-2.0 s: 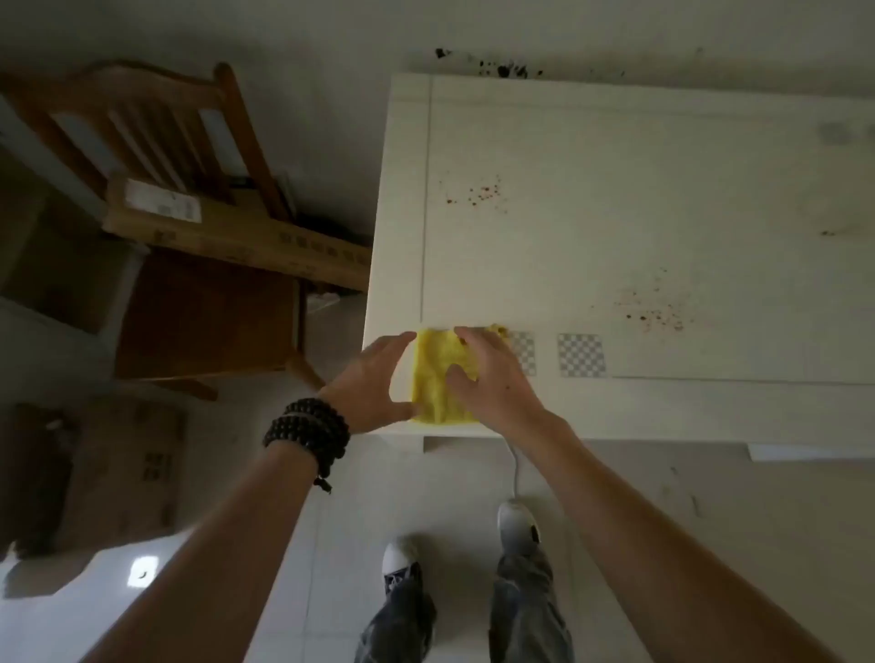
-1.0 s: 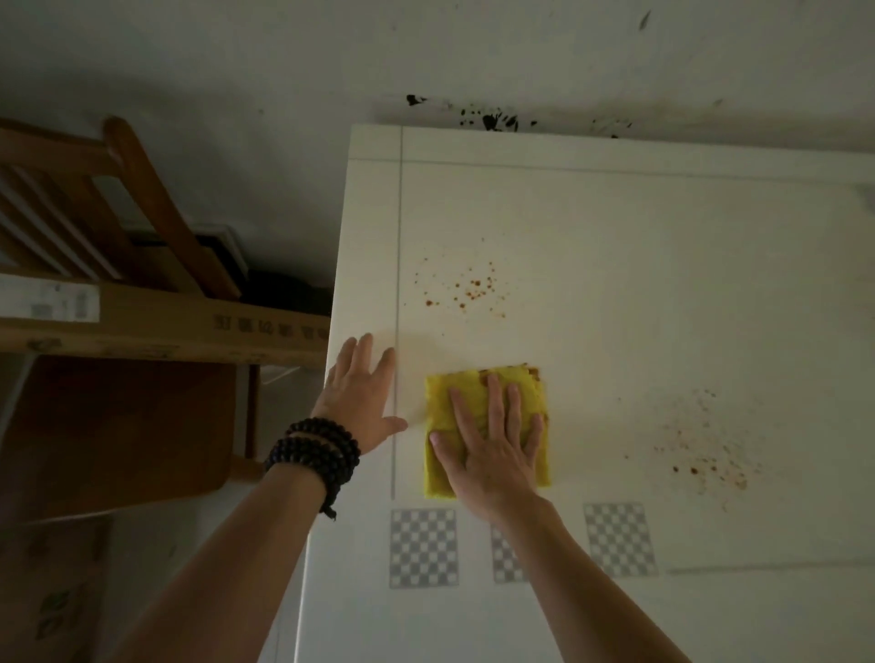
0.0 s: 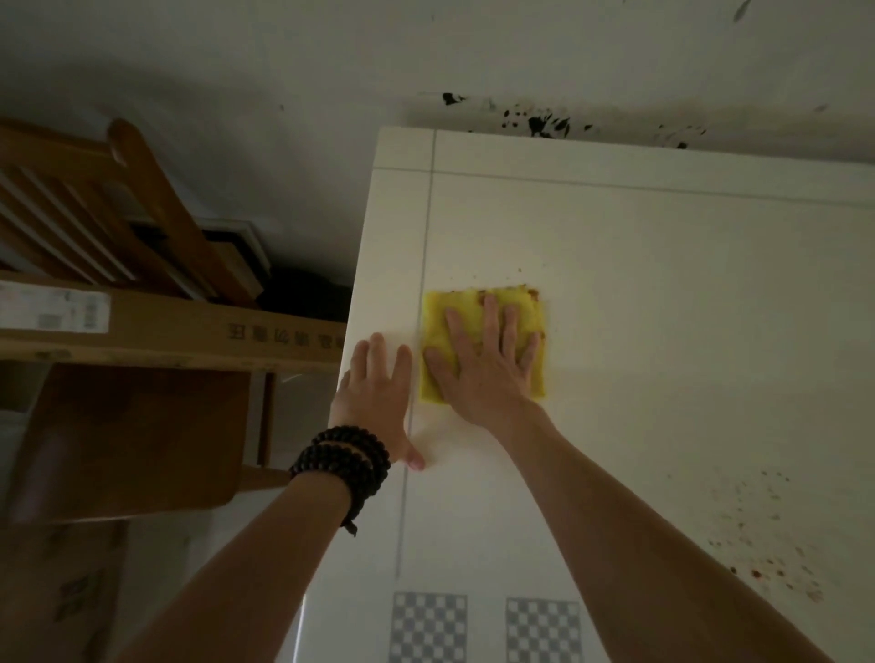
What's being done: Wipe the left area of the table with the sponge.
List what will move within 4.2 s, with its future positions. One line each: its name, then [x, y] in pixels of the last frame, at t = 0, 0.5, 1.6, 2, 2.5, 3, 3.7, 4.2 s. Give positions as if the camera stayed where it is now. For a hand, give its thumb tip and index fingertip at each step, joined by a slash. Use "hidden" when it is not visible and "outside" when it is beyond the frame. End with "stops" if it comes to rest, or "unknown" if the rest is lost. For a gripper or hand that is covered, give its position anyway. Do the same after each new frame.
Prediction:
yellow sponge cloth: [483, 344] [466, 324] [488, 321] [556, 411] [559, 258] [552, 224] [563, 242] [609, 422]
left hand: [427, 464]/[402, 343] [409, 401]/[390, 310] [406, 381]/[404, 279] [476, 419]/[479, 318] [504, 320]/[495, 223] [502, 319]/[494, 222] [499, 316]/[479, 234] [544, 501]/[536, 386]
right hand: [430, 350]/[451, 305] [426, 325]/[435, 287] [447, 321]/[459, 282] [510, 403]/[532, 359] [522, 253]/[532, 223] [517, 219]/[526, 191] [525, 241]/[532, 212] [564, 416]/[583, 368]

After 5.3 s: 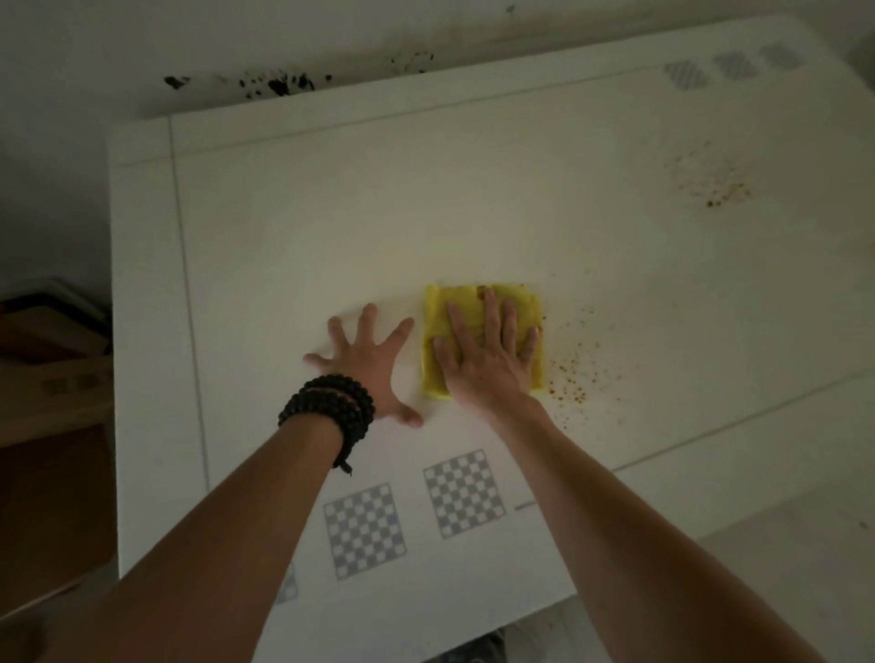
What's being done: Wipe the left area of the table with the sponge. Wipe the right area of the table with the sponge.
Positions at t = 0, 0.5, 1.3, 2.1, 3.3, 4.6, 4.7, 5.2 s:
yellow sponge cloth: [483, 342] [485, 308] [536, 491] [561, 304] [605, 410] [645, 296] [633, 288] [579, 222]
left hand: [419, 424]/[408, 318] [419, 417]/[408, 316] [441, 462]/[441, 398] [500, 373]/[492, 272] [522, 479]/[516, 369] [579, 339]/[545, 262] [567, 331]/[530, 253] [526, 248]/[496, 177]
right hand: [439, 338]/[456, 296] [444, 308]/[459, 270] [490, 484]/[512, 429] [523, 297]/[537, 263] [559, 407]/[576, 359] [603, 303]/[609, 262] [592, 296]/[593, 254] [544, 231]/[543, 197]

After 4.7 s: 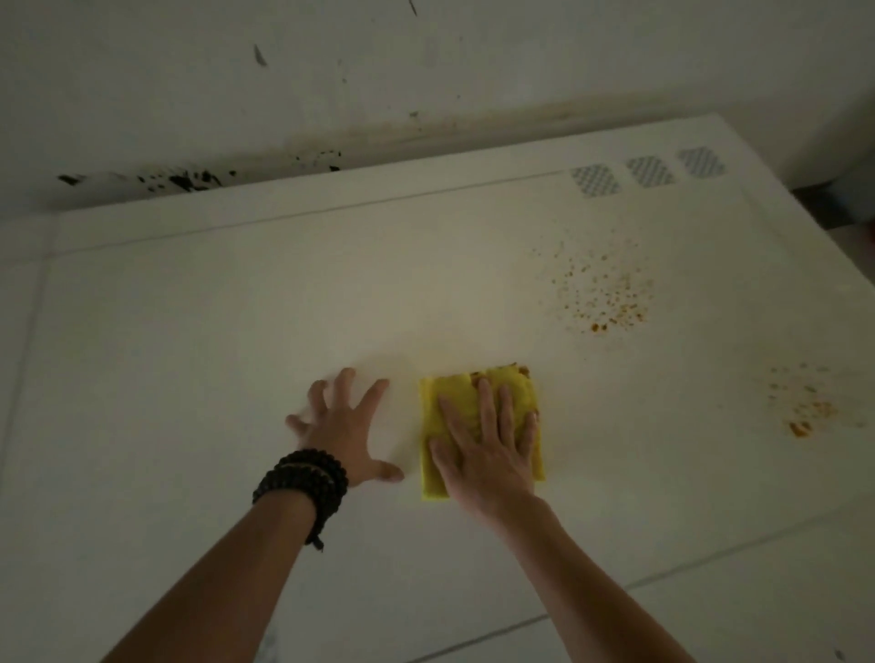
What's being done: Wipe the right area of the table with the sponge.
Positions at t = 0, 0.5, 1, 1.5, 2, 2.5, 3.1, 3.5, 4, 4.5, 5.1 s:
yellow sponge cloth: [481, 431] [437, 350] [431, 239] [430, 223] [377, 368] [368, 334] [390, 331] [544, 352] [575, 317] [555, 281] [561, 240]
left hand: [404, 475]/[382, 379] [381, 373]/[365, 292] [391, 288]/[374, 220] [389, 284]/[372, 221] [301, 345]/[303, 297] [305, 430]/[297, 335] [325, 404]/[314, 322] [474, 385]/[469, 300] [515, 349]/[468, 269] [512, 331]/[474, 257] [530, 318]/[501, 248]
right hand: [433, 438]/[447, 387] [396, 358]/[407, 317] [397, 243]/[408, 213] [394, 223]/[407, 197] [334, 390]/[340, 350] [326, 348]/[335, 309] [348, 344]/[362, 305] [501, 355]/[521, 315] [536, 329]/[543, 290] [524, 296]/[526, 259] [533, 251]/[533, 219]

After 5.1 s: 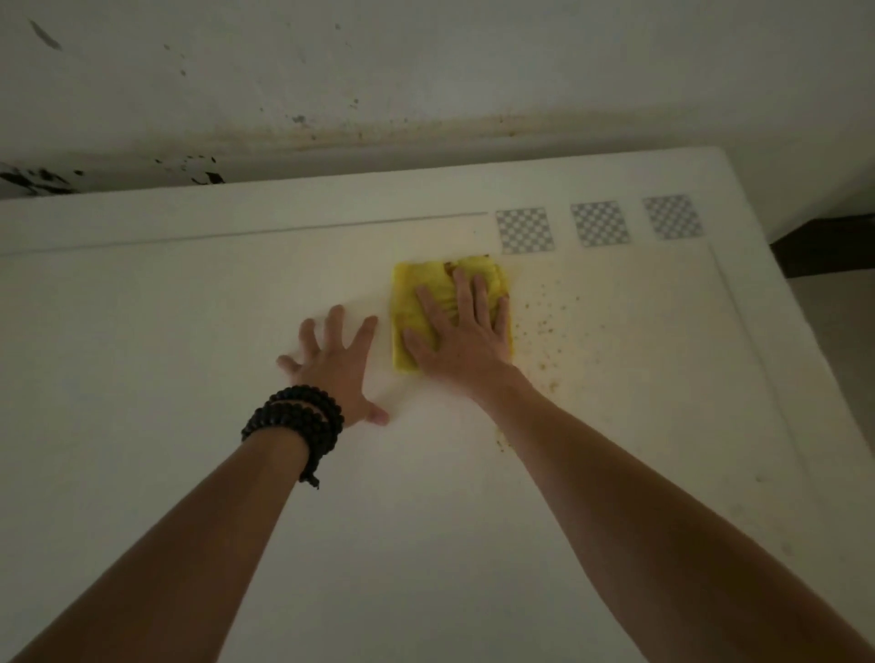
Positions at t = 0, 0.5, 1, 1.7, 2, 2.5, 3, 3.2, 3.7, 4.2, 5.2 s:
yellow sponge cloth: [451, 313] [479, 522] [529, 514] [548, 323] [539, 292] [578, 363] [628, 324] [619, 284] [636, 368] [611, 551] [732, 568]
left hand: [388, 416]/[371, 316] [384, 565]/[379, 475] [449, 571]/[436, 466] [496, 403]/[463, 307] [490, 401]/[462, 304] [501, 400]/[482, 333] [562, 391]/[538, 299] [569, 392]/[537, 296] [575, 401]/[543, 342] [535, 643]/[515, 549] [660, 656]/[642, 535]
right hand: [407, 327]/[423, 280] [422, 546]/[448, 474] [473, 523]/[501, 460] [504, 332]/[521, 287] [495, 300]/[511, 258] [533, 378]/[546, 328] [582, 328]/[600, 289] [575, 289]/[593, 250] [591, 377]/[608, 329] [560, 573]/[573, 501] [676, 569]/[707, 509]

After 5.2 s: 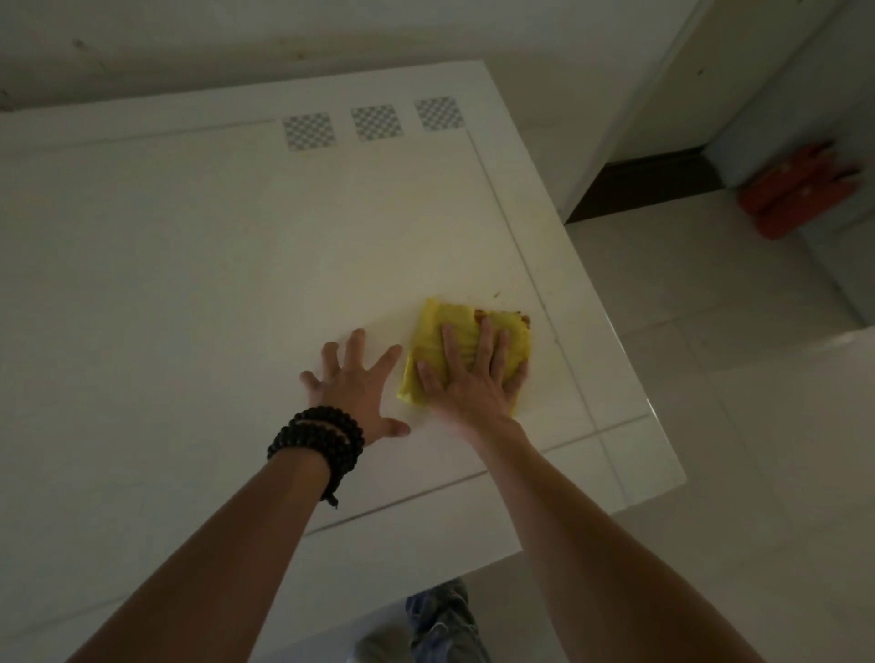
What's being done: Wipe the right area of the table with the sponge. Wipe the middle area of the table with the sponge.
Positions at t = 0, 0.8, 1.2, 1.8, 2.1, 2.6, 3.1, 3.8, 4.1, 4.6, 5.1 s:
yellow sponge cloth: [466, 357] [497, 328] [512, 274] [543, 444] [543, 475] [481, 338] [426, 314] [354, 303] [334, 373] [307, 392] [263, 304]
left hand: [409, 428]/[396, 345] [431, 378]/[422, 294] [466, 365]/[452, 283] [474, 519]/[454, 425] [480, 525]/[453, 438] [423, 374]/[394, 318] [340, 325]/[328, 304] [299, 360]/[281, 321] [264, 403]/[235, 340] [226, 421]/[206, 361] [180, 337]/[161, 275]
right hand: [420, 363]/[449, 319] [457, 337]/[471, 295] [478, 288]/[488, 246] [498, 464]/[511, 404] [494, 496]/[507, 433] [441, 357]/[448, 309] [389, 342]/[393, 295] [311, 326]/[316, 281] [289, 403]/[302, 345] [269, 415]/[275, 362] [214, 330]/[233, 278]

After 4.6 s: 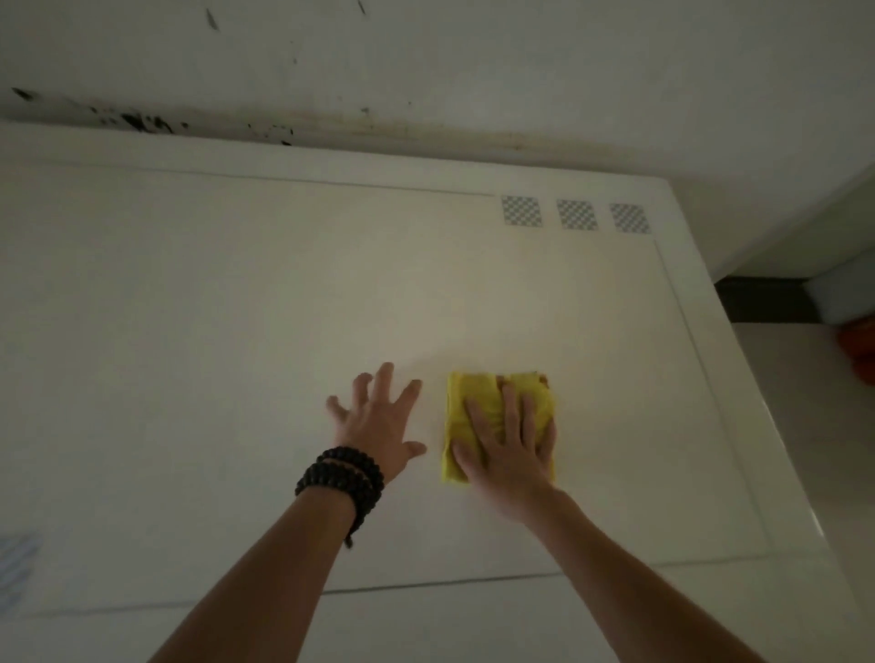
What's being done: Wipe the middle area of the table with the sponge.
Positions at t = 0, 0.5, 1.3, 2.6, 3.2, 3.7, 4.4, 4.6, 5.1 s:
yellow sponge cloth: [499, 427] [478, 333] [432, 262] [297, 313] [281, 228] [238, 285] [42, 384] [62, 348] [124, 224]
left hand: [426, 435]/[417, 372] [403, 345]/[396, 285] [349, 331]/[322, 265] [234, 338]/[227, 263] [222, 335]/[208, 246] [157, 352]/[148, 277] outside outside outside/[7, 275]
right hand: [458, 439]/[474, 389] [429, 346]/[452, 301] [388, 273]/[405, 237] [248, 325]/[272, 282] [234, 239]/[254, 208] [189, 301]/[213, 257] outside/[34, 347] outside/[51, 313] [69, 236]/[107, 204]

